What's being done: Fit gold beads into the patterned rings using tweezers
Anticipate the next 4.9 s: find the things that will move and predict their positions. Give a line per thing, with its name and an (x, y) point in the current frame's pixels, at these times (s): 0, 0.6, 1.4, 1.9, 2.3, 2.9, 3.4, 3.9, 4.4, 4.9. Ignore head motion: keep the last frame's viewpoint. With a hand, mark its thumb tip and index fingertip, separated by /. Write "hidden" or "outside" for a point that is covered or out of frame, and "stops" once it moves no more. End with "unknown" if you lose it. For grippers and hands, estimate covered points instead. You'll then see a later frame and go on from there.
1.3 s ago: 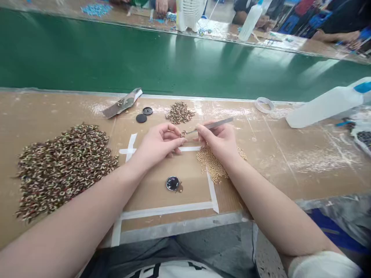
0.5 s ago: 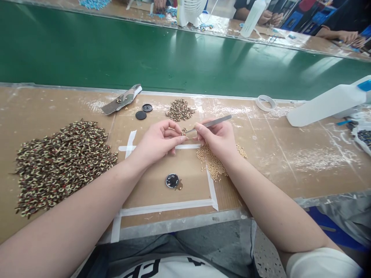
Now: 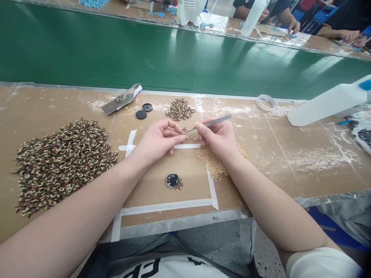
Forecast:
metal tweezers: (210, 124) (209, 124) (209, 125) (209, 126) (222, 114) (209, 123) (219, 115) (218, 117) (214, 119) (212, 125)
small patterned ring: (184, 132) (184, 134) (185, 137) (185, 137) (181, 132) (161, 127) hidden hidden hidden (188, 140)
left hand: (189, 138)/(179, 134) (189, 138)/(180, 135) (189, 140)/(181, 137) (190, 142)/(181, 136) (185, 133)/(177, 129) (162, 129)/(158, 130) (159, 116)/(156, 116) (175, 130)/(174, 132) (179, 131)/(177, 134) (190, 139)/(188, 149)
right hand: (195, 124)/(199, 132) (193, 126)/(197, 132) (193, 130)/(197, 133) (193, 132)/(197, 134) (207, 114)/(208, 121) (199, 128)/(200, 130) (206, 122)/(210, 117) (208, 127)/(212, 121) (205, 130)/(208, 126) (196, 137)/(201, 131)

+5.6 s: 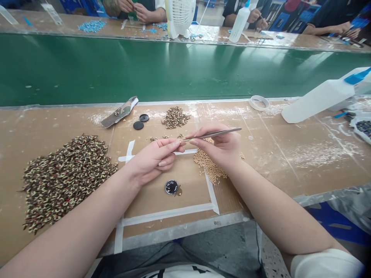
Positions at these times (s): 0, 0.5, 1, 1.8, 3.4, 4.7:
metal tweezers: (212, 134) (210, 144) (210, 143) (210, 134) (182, 160) (205, 128)
right hand: (191, 143)/(196, 139) (189, 148)/(190, 147) (189, 147)/(190, 147) (188, 143)/(193, 141) (173, 179)/(177, 172) (190, 136)/(197, 133)

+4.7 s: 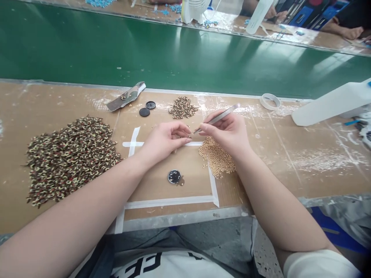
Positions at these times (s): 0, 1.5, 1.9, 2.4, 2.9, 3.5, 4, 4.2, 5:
metal tweezers: (215, 120) (212, 120) (213, 121) (222, 112) (226, 109) (217, 116) (218, 115) (223, 114) (216, 118)
small patterned ring: (190, 136) (188, 134) (188, 134) (187, 134) (180, 128) (177, 129) (184, 129) (193, 132) (190, 132)
left hand: (194, 140)/(191, 135) (192, 137)/(182, 131) (192, 138)/(181, 131) (190, 138)/(185, 132) (181, 129)/(178, 131) (179, 132)/(175, 133) (187, 132)/(183, 136) (192, 131)/(195, 139) (190, 132)/(192, 141)
right hand: (200, 126)/(206, 124) (195, 127)/(200, 127) (196, 127)/(201, 127) (208, 115)/(211, 113) (213, 112)/(213, 113) (210, 121)/(211, 125) (208, 119)/(209, 125) (212, 114)/(209, 121) (209, 118)/(206, 122)

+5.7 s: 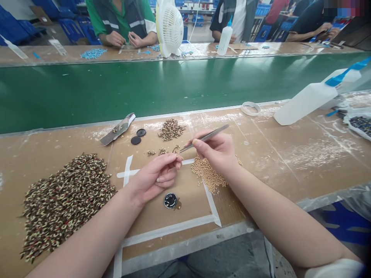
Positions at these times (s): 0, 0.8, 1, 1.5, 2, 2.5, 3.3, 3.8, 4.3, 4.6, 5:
metal tweezers: (204, 138) (203, 154) (200, 143) (203, 145) (202, 145) (187, 159) (175, 181) (192, 152) (195, 142) (191, 148) (188, 149)
left hand: (177, 156)/(181, 162) (177, 156)/(176, 165) (178, 156)/(180, 164) (178, 155)/(179, 165) (178, 155)/(181, 165) (119, 169)/(115, 168) (118, 167)/(116, 169) (178, 164)/(180, 165) (182, 170)/(180, 170) (179, 170)/(179, 167) (178, 169)/(177, 161)
right hand: (192, 143)/(190, 145) (186, 160)/(183, 158) (188, 149)/(188, 151) (188, 151)/(187, 153) (188, 151)/(188, 154) (177, 168)/(178, 169) (170, 194)/(170, 195) (182, 160)/(182, 162) (185, 149)/(188, 152) (182, 156)/(183, 158) (178, 156)/(180, 156)

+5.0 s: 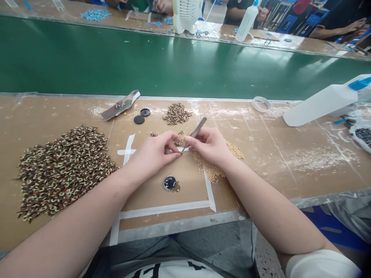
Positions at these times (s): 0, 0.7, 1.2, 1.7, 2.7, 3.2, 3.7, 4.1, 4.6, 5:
metal tweezers: (194, 134) (193, 135) (194, 135) (210, 119) (202, 125) stops
small patterned ring: (180, 152) (180, 152) (181, 152) (172, 148) (157, 141) stops
right hand: (183, 140)/(184, 141) (183, 142)/(183, 144) (183, 142)/(182, 144) (201, 118)/(198, 122) (194, 125)/(194, 133) stops

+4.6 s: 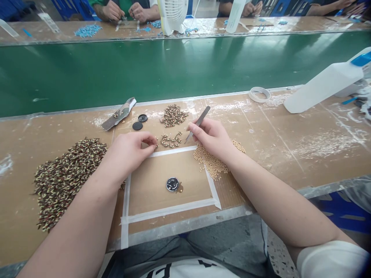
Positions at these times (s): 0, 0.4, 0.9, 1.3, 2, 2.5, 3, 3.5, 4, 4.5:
metal tweezers: (198, 124) (198, 124) (209, 115) (203, 123) (202, 131) (204, 126) (200, 127) (197, 129) (196, 130) (201, 126)
small patterned ring: (156, 145) (156, 145) (156, 143) (160, 137) (179, 145) (179, 146) (180, 149) (181, 151) (181, 151) hidden
left hand: (157, 147)/(156, 146) (157, 146)/(157, 147) (158, 146)/(155, 143) (161, 141)/(157, 137) (180, 143)/(182, 155) (179, 145)/(181, 153) (181, 151)/(180, 161) (181, 153)/(181, 163) (182, 153)/(183, 161) (156, 144)/(157, 144)
right hand: (188, 125)/(189, 132) (189, 125)/(190, 133) (200, 116)/(203, 126) (197, 124)/(209, 133) (193, 134)/(190, 143) (201, 124)/(192, 134) (198, 122)/(190, 135) (194, 124)/(189, 138) (194, 124)/(189, 138) (198, 119)/(193, 133)

